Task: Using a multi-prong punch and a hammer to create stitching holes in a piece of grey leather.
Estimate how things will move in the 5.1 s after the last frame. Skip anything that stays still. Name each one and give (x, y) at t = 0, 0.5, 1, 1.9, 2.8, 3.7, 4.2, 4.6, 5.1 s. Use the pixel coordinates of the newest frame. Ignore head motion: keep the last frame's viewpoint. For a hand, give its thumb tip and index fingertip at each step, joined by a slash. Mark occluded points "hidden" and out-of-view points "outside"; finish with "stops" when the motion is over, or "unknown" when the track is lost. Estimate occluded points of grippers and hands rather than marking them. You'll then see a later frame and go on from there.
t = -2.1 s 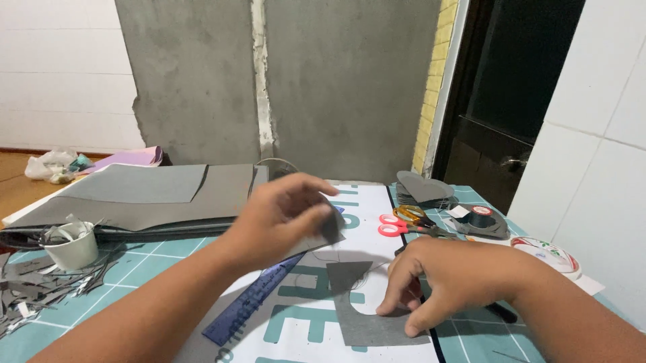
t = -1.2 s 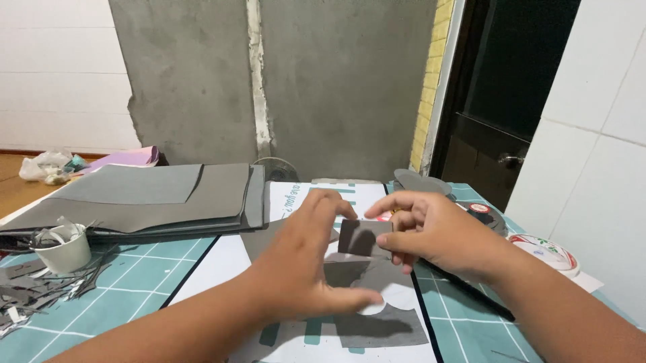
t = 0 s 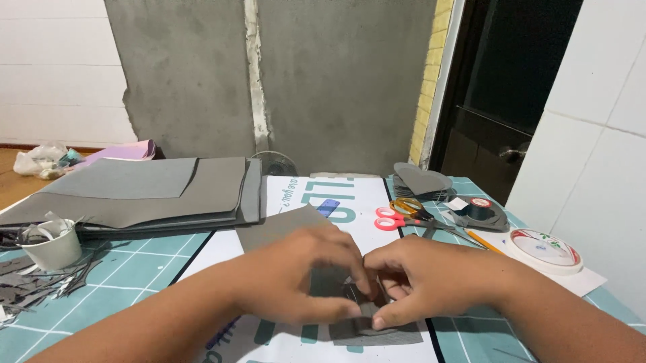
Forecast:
small stitched grey leather piece: (365, 305) (370, 306) (373, 305) (363, 280) (348, 320) (342, 316) (340, 311) stops
steel multi-prong punch: (430, 231) (430, 231) (422, 241) (415, 193) (356, 286) (359, 284) (359, 284) (354, 285) (353, 281)
left hand: (358, 314)/(367, 297) (346, 321)/(356, 324) (358, 326)/(376, 292) (352, 272)/(377, 275) (339, 325)/(355, 317) (337, 332)/(357, 312) (333, 327)/(353, 316) stops
right hand: (371, 325)/(385, 305) (373, 326)/(377, 307) (418, 238)/(431, 239) (419, 205)/(404, 170) (361, 311)/(353, 321) (366, 316)/(356, 327) (365, 321)/(352, 330) stops

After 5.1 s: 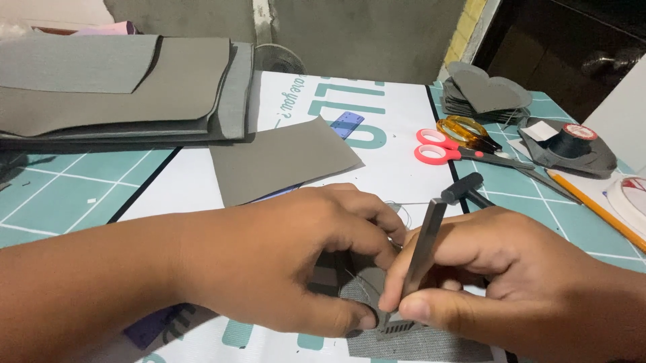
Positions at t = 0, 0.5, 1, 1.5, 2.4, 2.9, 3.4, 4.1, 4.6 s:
small stitched grey leather piece: (373, 290) (379, 291) (366, 225) (362, 215) (363, 212) (364, 210) (365, 213) (367, 214) (378, 251)
steel multi-prong punch: (418, 262) (425, 250) (500, 162) (531, 194) (528, 196) (530, 209) (529, 225) (522, 231) (506, 259)
left hand: (363, 323)/(395, 300) (364, 328)/(405, 283) (377, 235)/(384, 242) (395, 213)/(417, 195) (394, 215)/(414, 199) (391, 215)/(405, 198) (397, 219)/(412, 217) (400, 223)/(416, 218) (393, 252)/(416, 260)
right hand: (410, 302)/(383, 309) (414, 290)/(391, 298) (454, 174)/(449, 185) (464, 196)/(461, 198) (465, 207)/(462, 201) (457, 213)/(448, 209) (449, 223)/(446, 218) (439, 225)/(437, 218) (446, 289)/(431, 254)

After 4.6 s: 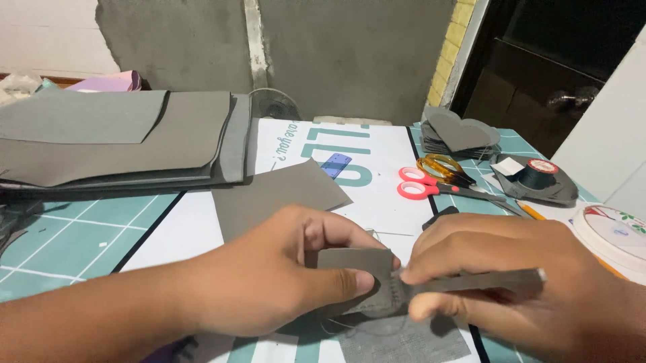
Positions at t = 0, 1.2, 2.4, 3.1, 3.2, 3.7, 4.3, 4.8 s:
small stitched grey leather piece: (361, 280) (344, 302) (377, 292) (378, 293) (378, 293) (379, 294) (373, 278) (368, 286)
steel multi-prong punch: (466, 282) (438, 333) (420, 306) (426, 313) (429, 309) (427, 305) (426, 296) (413, 313)
left hand: (374, 280)/(395, 286) (343, 269)/(382, 237) (384, 276)/(391, 263) (374, 283)/(397, 250) (376, 281)/(397, 250) (375, 283)/(397, 252) (379, 266)/(377, 261) (370, 280)/(377, 270)
right hand: (419, 311)/(406, 280) outside/(400, 340) (392, 353)/(400, 341) outside/(396, 341) outside/(397, 343) outside/(397, 343) (385, 349)/(387, 331) outside/(377, 342)

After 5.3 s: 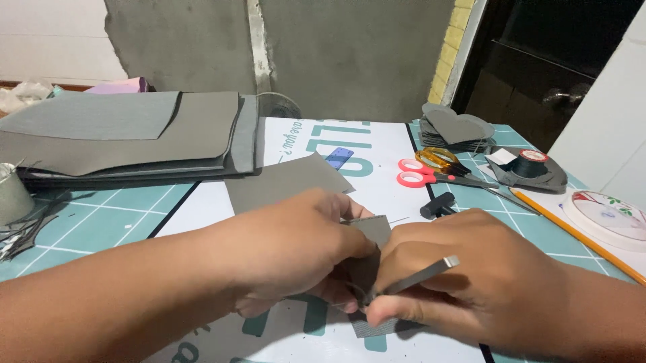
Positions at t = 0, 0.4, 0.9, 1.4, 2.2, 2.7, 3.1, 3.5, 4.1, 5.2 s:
small stitched grey leather piece: (367, 257) (366, 257) (373, 251) (373, 252) (375, 250) (399, 305) stops
steel multi-prong punch: (410, 280) (409, 286) (425, 273) (424, 274) (422, 255) (409, 256) (402, 262) (398, 262) (392, 242) (383, 253)
left hand: (372, 254)/(380, 248) (368, 249)/(381, 246) (376, 244)/(375, 234) (377, 240)/(365, 243) (382, 251)/(355, 221) (359, 180)/(346, 198) (367, 202)/(354, 206) (381, 190)/(376, 209) (418, 256)/(421, 249) (401, 259)/(385, 268)
right hand: (376, 316)/(379, 302) (373, 317)/(382, 304) (383, 312)/(389, 298) (385, 311)/(391, 298) (392, 298)/(387, 299) (385, 302)/(391, 300) (379, 304)/(386, 304) (374, 309)/(396, 312) (393, 288)/(383, 308) (427, 286)/(473, 270)

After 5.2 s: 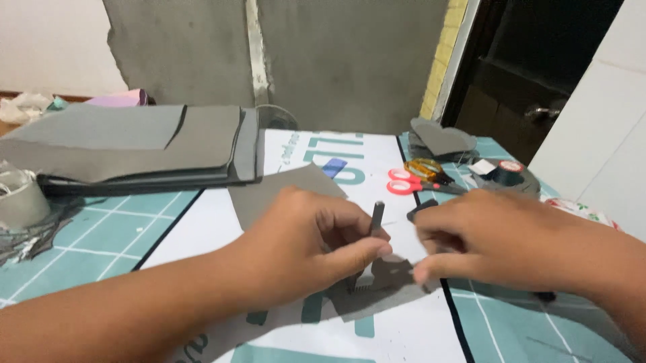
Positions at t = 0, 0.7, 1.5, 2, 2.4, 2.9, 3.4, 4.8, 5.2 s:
steel multi-prong punch: (370, 246) (378, 246) (368, 232) (363, 228) stops
small black hammer: (424, 210) (490, 209) (412, 195) (446, 147) (440, 183) (401, 114) outside (389, 145) outside
grey backing scrap with heart cutout: (378, 300) (378, 300) (374, 299) (366, 293) stops
left hand: (386, 251)/(373, 260) (394, 243)/(359, 257) (374, 226)/(373, 234) (379, 229)/(367, 240) (379, 229)/(367, 242) (380, 228)/(354, 248) (379, 230)/(354, 248) (383, 236)/(358, 252) (382, 235)/(347, 248)
right hand: (412, 280)/(452, 264) (504, 232)/(505, 241) (406, 257)/(438, 235) (493, 179)/(481, 220) (510, 222)/(503, 251) (522, 217)/(504, 237) (606, 130)/(563, 146) (536, 195)/(505, 252) (608, 146)/(564, 156)

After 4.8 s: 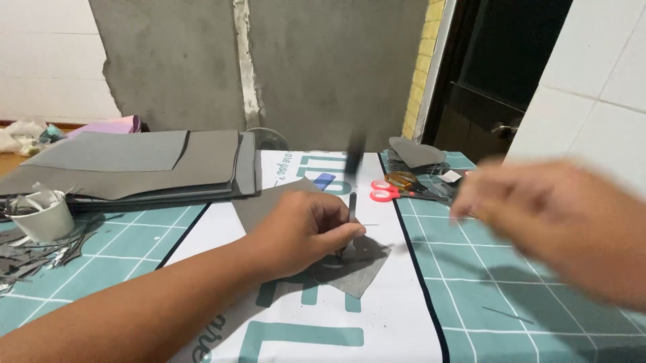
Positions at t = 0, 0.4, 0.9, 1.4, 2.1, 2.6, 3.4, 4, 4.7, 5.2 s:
small black hammer: (363, 159) (421, 28) (408, 40) (410, 43) (522, 98) (488, 73) (393, 89) (387, 93) (378, 172) (367, 152)
left hand: (363, 230)/(344, 244) (362, 230)/(335, 241) (362, 232)/(336, 243) (361, 233)/(336, 243) (361, 234)/(336, 245) (361, 233)/(333, 244) (360, 235)/(330, 245) (361, 238)/(338, 250) (360, 236)/(333, 247) (361, 235)/(330, 243)
right hand: (469, 192)/(454, 236) (501, 155)/(480, 162) (506, 204)/(496, 200) (512, 192)/(492, 179) (524, 119)/(497, 148) (509, 139)/(486, 169) (473, 197)/(455, 218) (492, 162)/(469, 195) (465, 200)/(466, 246) (475, 202)/(464, 229)

